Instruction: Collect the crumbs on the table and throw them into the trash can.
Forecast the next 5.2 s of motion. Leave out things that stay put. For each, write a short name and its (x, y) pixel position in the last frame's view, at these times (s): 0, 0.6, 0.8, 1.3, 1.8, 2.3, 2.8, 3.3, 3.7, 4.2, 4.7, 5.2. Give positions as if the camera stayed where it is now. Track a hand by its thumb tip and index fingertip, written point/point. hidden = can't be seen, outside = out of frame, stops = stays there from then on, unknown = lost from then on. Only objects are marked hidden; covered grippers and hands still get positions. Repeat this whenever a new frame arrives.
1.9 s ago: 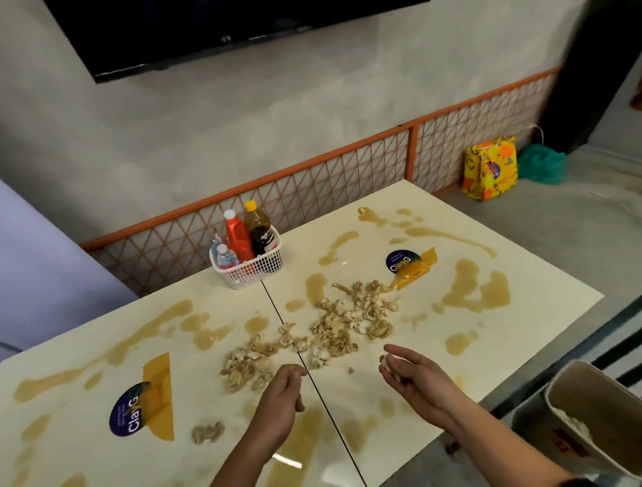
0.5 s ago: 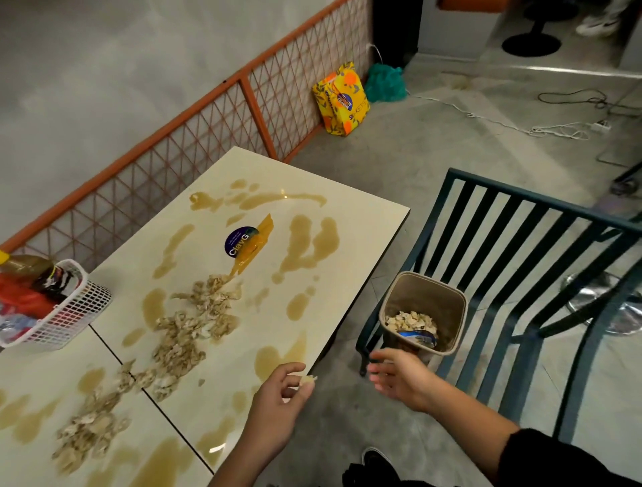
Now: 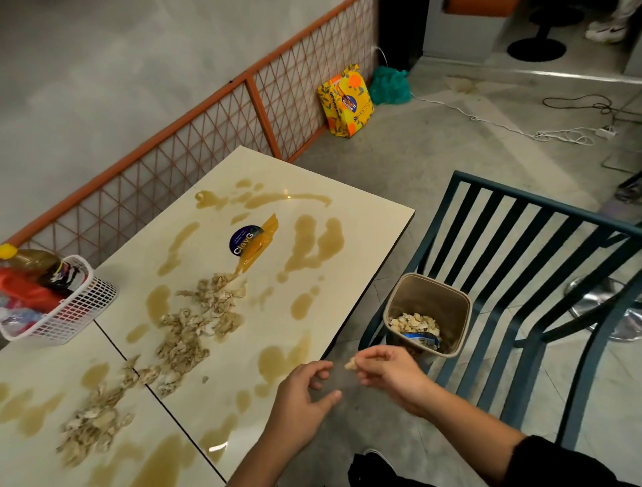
left hand: (336, 397)/(333, 372) (259, 415)/(264, 410) (236, 421)/(241, 418) outside outside outside outside outside outside outside (235, 448)/(237, 444) (254, 433)/(259, 429)
right hand: (362, 361)/(362, 360) (386, 362)/(382, 366) (332, 376)/(329, 381) (191, 431)/(192, 432) (165, 423)/(169, 398) (145, 425)/(156, 416) outside (137, 482)/outside outside (159, 475)/outside (390, 350)/(381, 359) (427, 311)/(417, 320)

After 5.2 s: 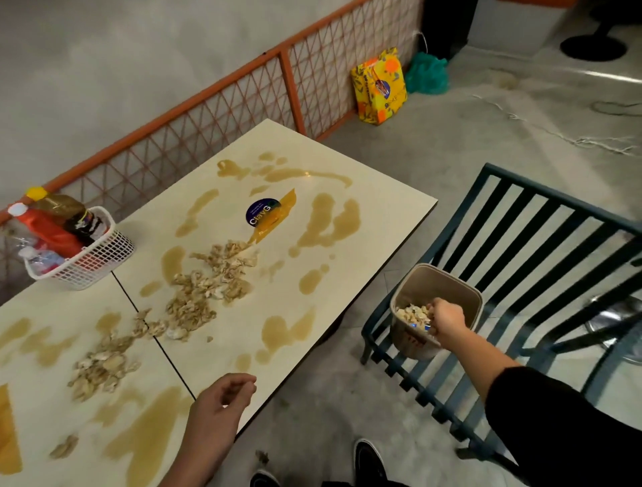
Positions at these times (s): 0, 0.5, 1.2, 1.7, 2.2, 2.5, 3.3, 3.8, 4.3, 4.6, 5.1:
curled beige scrap: (64, 447) (64, 447) (64, 447) (64, 447) (64, 447) (64, 447) (66, 446) (17, 468) (6, 474) (33, 433) (156, 354)
twisted pale scrap: hidden hidden hidden hidden hidden hidden (200, 341) (205, 333) (168, 337) (159, 347) (225, 329)
left hand: (252, 390)/(258, 386) (251, 385)/(257, 384) (216, 391)/(224, 389) (127, 444)/(133, 443) outside outside (51, 466)/(58, 453) (12, 476)/(9, 478) (4, 478)/(4, 483) (40, 450)/(34, 452) (161, 368)/(152, 356)
right hand: (437, 302)/(427, 309) (452, 300)/(448, 310) (339, 332)/(332, 337) (228, 349)/(225, 354) (205, 338)/(217, 334) (201, 339)/(210, 327) (216, 331)/(216, 335) (199, 336)/(225, 330) (177, 340)/(183, 339) (174, 329)/(173, 337) (223, 334)/(228, 314)

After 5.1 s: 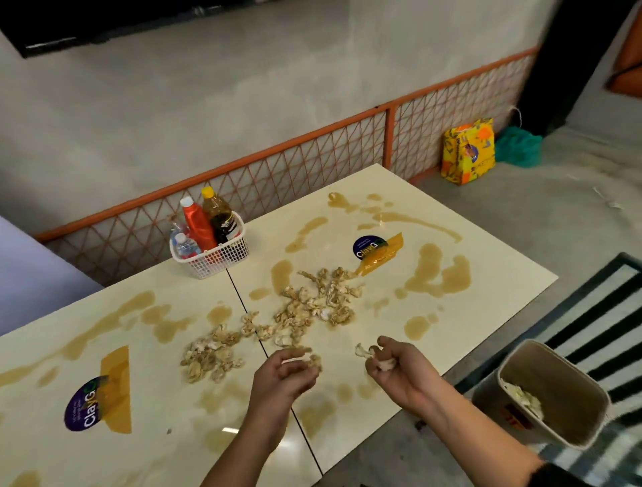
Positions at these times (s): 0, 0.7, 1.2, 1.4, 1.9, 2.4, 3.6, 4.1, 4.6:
curled beige scrap: (313, 362) (422, 360) (424, 356) (426, 358) (430, 364) (444, 370) hidden hidden hidden
twisted pale scrap: (375, 356) (466, 362) (552, 377) (565, 393) hidden hidden hidden hidden hidden
left hand: (320, 377)/(308, 362) (415, 355)/(415, 356) (430, 349)/(435, 344) (431, 350)/(436, 344) (435, 357)/(442, 352) (449, 354)/(451, 354) (403, 368)/(411, 370) (344, 372)/(352, 376) (249, 412)/(256, 413)
right hand: (374, 360)/(380, 342) (451, 350)/(477, 356) (554, 369)/(523, 350) (558, 373)/(547, 364) (573, 374)/(567, 376) (579, 380)/(565, 384) (573, 390)/(562, 396) (455, 374)/(447, 372) (352, 338)/(350, 331)

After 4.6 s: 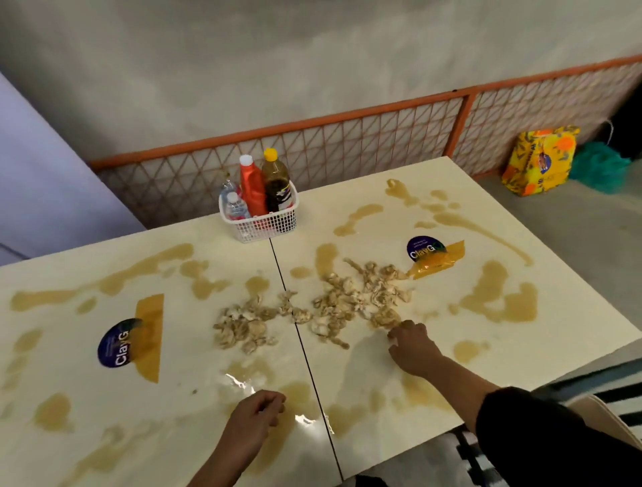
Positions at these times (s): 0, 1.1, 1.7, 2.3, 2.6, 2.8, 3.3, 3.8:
crumpled beige clump: (385, 318) (344, 332) (322, 356) (283, 379) (301, 381) hidden hidden hidden
beige wad of scraps: (226, 338) (226, 338) (217, 343) (180, 393) (232, 387) (265, 383) (349, 372) (478, 425)
left hand: (279, 402)/(286, 405) (221, 352)/(219, 342) (210, 345)/(215, 340) (188, 368)/(187, 378) (197, 365)/(185, 408) (227, 368)/(213, 407) (372, 382)/(376, 370) (489, 403)/(499, 438)
right hand: (393, 346)/(390, 337) (340, 329)/(346, 329) (315, 352)/(314, 352) (273, 369)/(278, 374) (296, 361)/(291, 370) (334, 362)/(324, 371) (556, 442)/(582, 465) outside/(626, 459)

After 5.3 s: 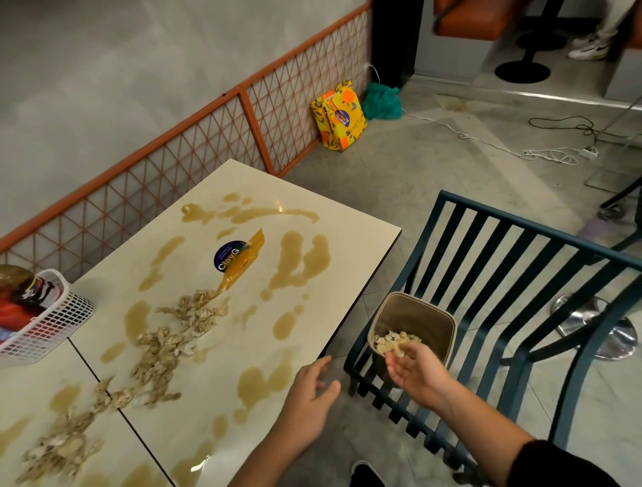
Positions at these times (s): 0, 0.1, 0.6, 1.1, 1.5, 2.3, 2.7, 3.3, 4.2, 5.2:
beige wad of scraps: (399, 347) (402, 335) hidden hidden hidden hidden hidden hidden hidden hidden
long whitish scrap: hidden hidden hidden hidden (202, 325) (113, 446) (38, 466) (120, 442) hidden hidden
bunch of tan scraps: hidden hidden hidden hidden outside (8, 474) outside outside (126, 378) (245, 351)
left hand: (337, 381)/(335, 360) (323, 384)/(329, 376) (204, 404)/(217, 402) outside outside (43, 478)/(43, 467) outside outside/(8, 476) (137, 370)/(145, 374) (255, 353)/(255, 355)
right hand: (399, 346)/(393, 346) (409, 336)/(403, 341) (328, 357)/(323, 358) (201, 358)/(206, 348) (205, 342)/(207, 327) (112, 452)/(112, 472) (66, 432)/(26, 467) (108, 425)/(105, 432) (361, 370)/(351, 372) (267, 377)/(247, 383)

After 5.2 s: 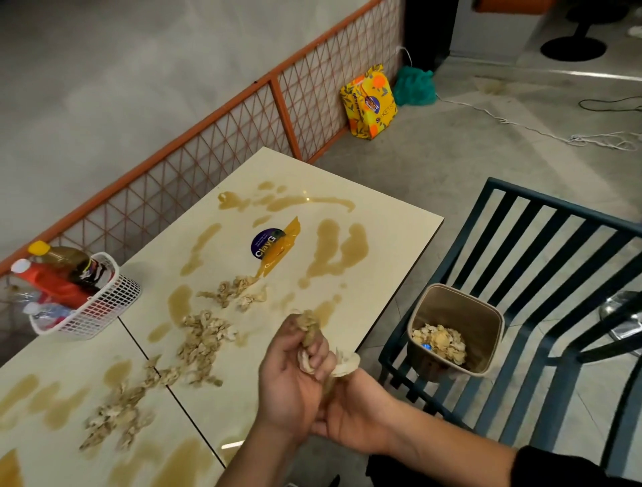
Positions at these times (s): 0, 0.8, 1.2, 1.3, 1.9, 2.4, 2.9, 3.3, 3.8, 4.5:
bunch of tan scraps: (312, 336) (333, 367) (339, 382) (339, 382) (304, 372) (316, 376) (343, 379) (362, 376) hidden hidden
left hand: (315, 339)/(314, 341) (327, 370)/(331, 362) (334, 387)/(336, 377) (338, 388)/(339, 372) (307, 372)/(309, 369) (318, 384)/(316, 390) (344, 388)/(338, 394) (362, 383)/(365, 384) (367, 378)/(368, 364) (260, 391)/(264, 393)
right hand: (318, 364)/(298, 369) (340, 370)/(333, 356) (333, 369)/(330, 365) (318, 382)/(317, 372) (334, 410)/(314, 400) (411, 357)/(396, 353) (443, 321)/(432, 330) (360, 371)/(346, 387) (422, 337)/(413, 346) (350, 348)/(342, 347)

